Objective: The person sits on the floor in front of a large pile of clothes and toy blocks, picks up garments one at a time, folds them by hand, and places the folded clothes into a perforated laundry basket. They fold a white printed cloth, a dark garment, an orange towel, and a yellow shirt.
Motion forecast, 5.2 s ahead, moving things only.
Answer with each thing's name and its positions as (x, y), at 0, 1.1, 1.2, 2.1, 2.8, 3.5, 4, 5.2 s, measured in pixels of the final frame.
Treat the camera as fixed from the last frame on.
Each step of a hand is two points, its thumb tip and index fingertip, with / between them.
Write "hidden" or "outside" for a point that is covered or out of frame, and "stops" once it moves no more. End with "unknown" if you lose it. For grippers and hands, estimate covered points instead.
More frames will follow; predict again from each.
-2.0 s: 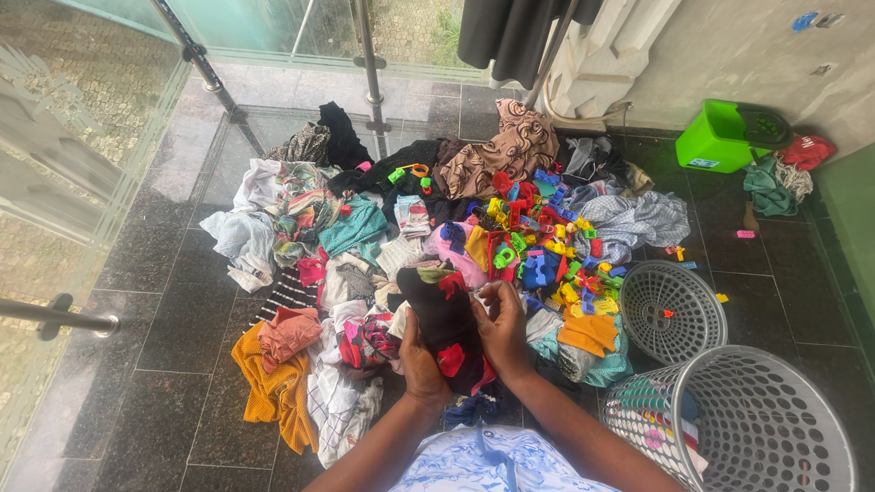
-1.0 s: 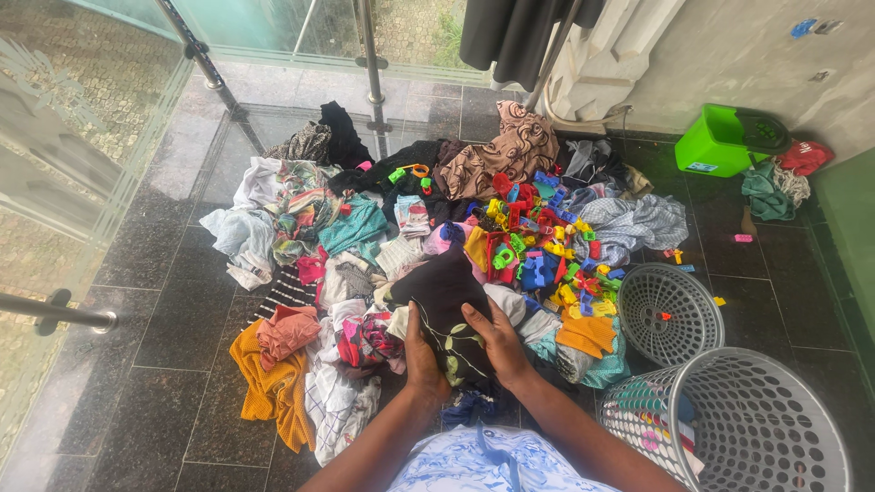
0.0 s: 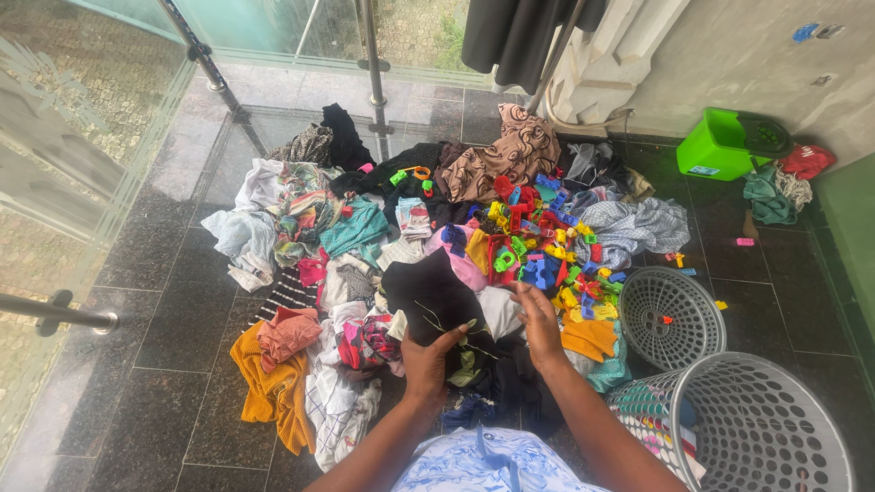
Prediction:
black garment with leaf print: (440, 312) (466, 324) (466, 324) (475, 344) (435, 328) (411, 349) (543, 455) (813, 480)
left hand: (464, 328)/(443, 310) (480, 345)/(471, 324) (478, 345)/(470, 324) (485, 371)/(426, 286) (445, 346)/(430, 312) (425, 380)/(417, 346) outside/(542, 384) outside/(803, 475)
right hand: (523, 287)/(509, 283) (480, 325)/(472, 309) (476, 325)/(473, 305) (468, 357)/(463, 304) (436, 332)/(442, 292) (414, 348)/(445, 303) (531, 457)/(560, 406) outside/(821, 473)

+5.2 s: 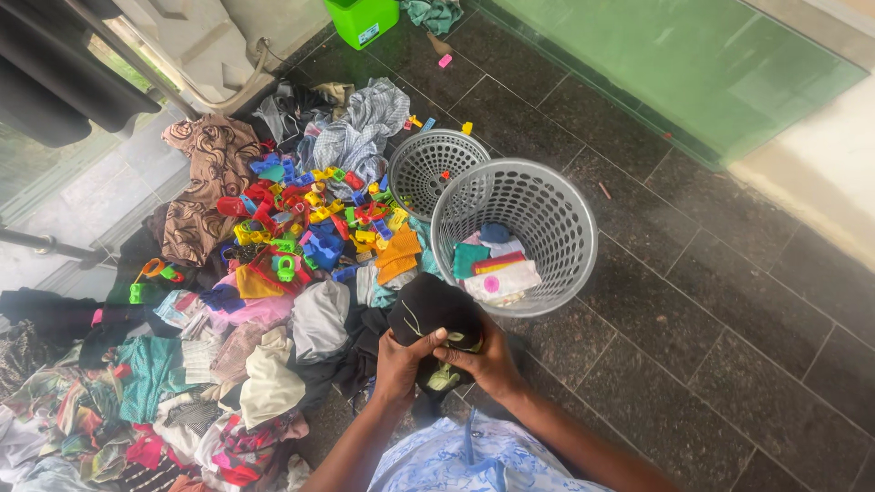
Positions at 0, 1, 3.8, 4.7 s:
black garment with leaf print: (436, 325) (494, 273) (526, 254) (498, 266)
left hand: (443, 333)/(437, 320) (504, 265)/(483, 256) unknown
right hand: (436, 353)/(445, 307) (501, 254)/(495, 248) (534, 256)/(536, 249) (522, 287)/(518, 291)

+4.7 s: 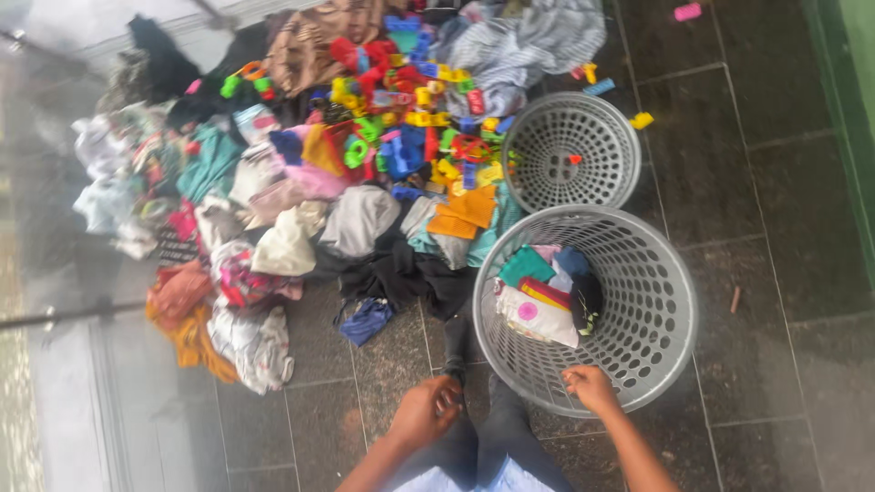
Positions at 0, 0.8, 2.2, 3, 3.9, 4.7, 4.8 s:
orange waffle-knit towel: (462, 213) (462, 213) (462, 213) (462, 213) (247, 287) (185, 347) (206, 343)
left hand: (455, 410)/(456, 392) (246, 479)/(245, 461) (313, 273)/(315, 260) (357, 262)/(359, 252) (194, 342)/(152, 315) outside outside
right hand: (563, 370)/(557, 367) (380, 340)/(379, 339) (430, 242)/(438, 237) (459, 221)/(464, 223) (93, 347)/(85, 336) outside outside

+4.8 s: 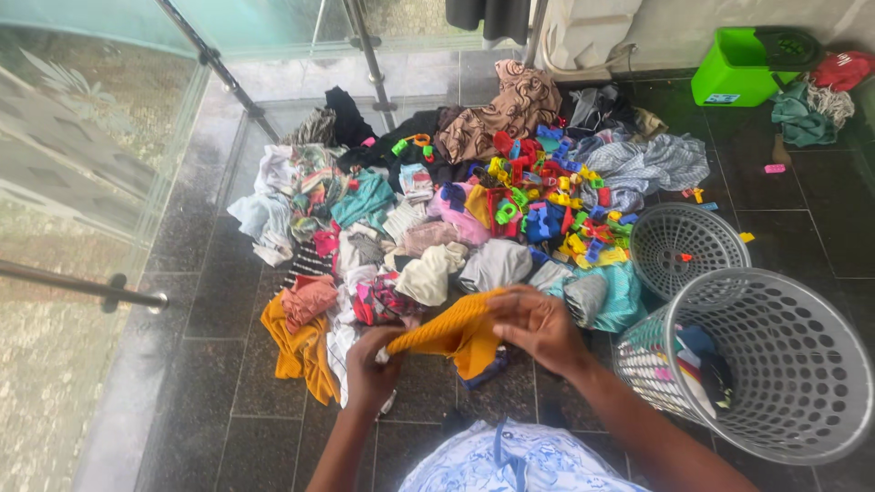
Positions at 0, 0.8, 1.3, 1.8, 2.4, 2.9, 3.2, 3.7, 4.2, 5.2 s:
orange waffle-knit towel: (455, 332) (523, 314) (497, 363) (492, 322) (509, 334) (517, 315) (517, 303) (507, 306) (548, 344) (528, 337)
left hand: (402, 351)/(404, 330) (494, 328)/(492, 315) (478, 303)/(492, 292) (477, 302)/(498, 287) (500, 341)/(499, 324) (497, 318)/(475, 300) (492, 320)/(487, 294) (488, 322)/(461, 284) (558, 334)/(548, 323) (497, 347)/(503, 322)
right hand: (498, 328)/(489, 302) (596, 286)/(594, 281) (550, 365)/(536, 333) (562, 328)/(544, 318) (570, 318)/(552, 312) (577, 285)/(571, 265) (573, 298)/(561, 268) (566, 296)/(563, 283) (607, 319)/(601, 291) (621, 357)/(631, 348)

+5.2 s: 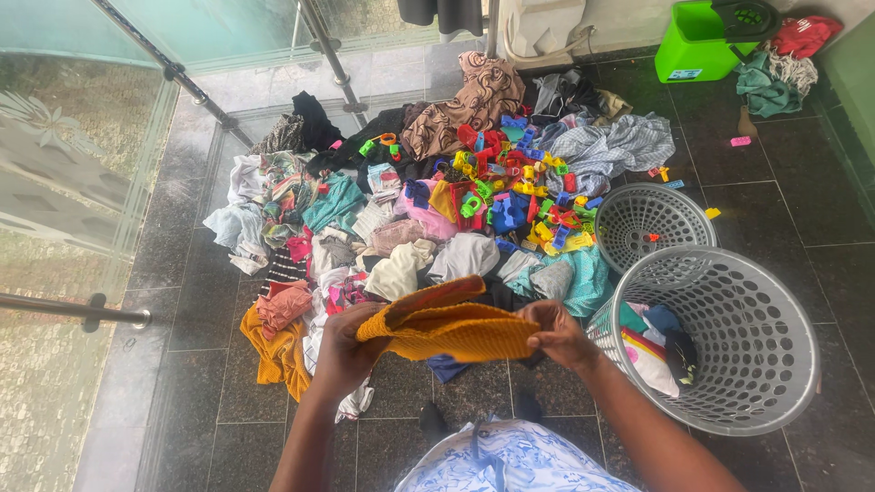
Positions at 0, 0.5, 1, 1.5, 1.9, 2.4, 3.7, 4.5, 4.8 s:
orange waffle-knit towel: (448, 328) (443, 346) (438, 360) (447, 319) (473, 338) (465, 354) (458, 367) (491, 337) (483, 335)
left hand: (394, 338)/(397, 314) (401, 368)/(423, 336) (400, 373)/(425, 341) (379, 358)/(376, 337) (404, 373)/(391, 347) (449, 366)/(424, 341) (452, 341)/(455, 320) (431, 347)/(423, 326) (423, 349)/(425, 322)
right hand: (528, 344)/(538, 336) (484, 341)/(482, 334) (488, 341)/(478, 328) (519, 296)/(520, 262) (498, 323)/(487, 291) (490, 329)/(483, 296) (473, 329)/(475, 316) (513, 303)/(516, 294) (519, 303)/(522, 290)

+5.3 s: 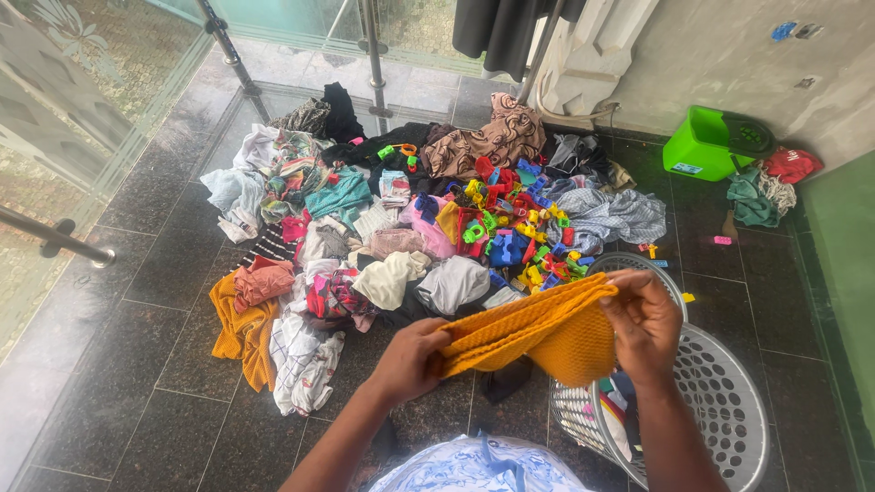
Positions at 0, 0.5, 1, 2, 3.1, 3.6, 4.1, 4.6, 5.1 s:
orange waffle-knit towel: (536, 329) (508, 336) (429, 345) (478, 331) (471, 316) (482, 327) (467, 340) (472, 330) (470, 318)
left hand: (442, 363)/(444, 349) (437, 364)/(415, 349) (433, 316)/(463, 308) (394, 322)/(435, 312) (431, 338)/(431, 295) (431, 329)/(424, 307) (405, 307)/(423, 307) (434, 345)/(414, 294) (425, 354)/(426, 301)
right hand: (605, 299)/(611, 290) (605, 296)/(611, 287) (442, 432)/(443, 422) (504, 329)/(497, 321) (523, 336)/(520, 302) (534, 314)/(533, 310) (513, 307)/(504, 292) (517, 313)/(515, 286) (508, 352)/(497, 292)

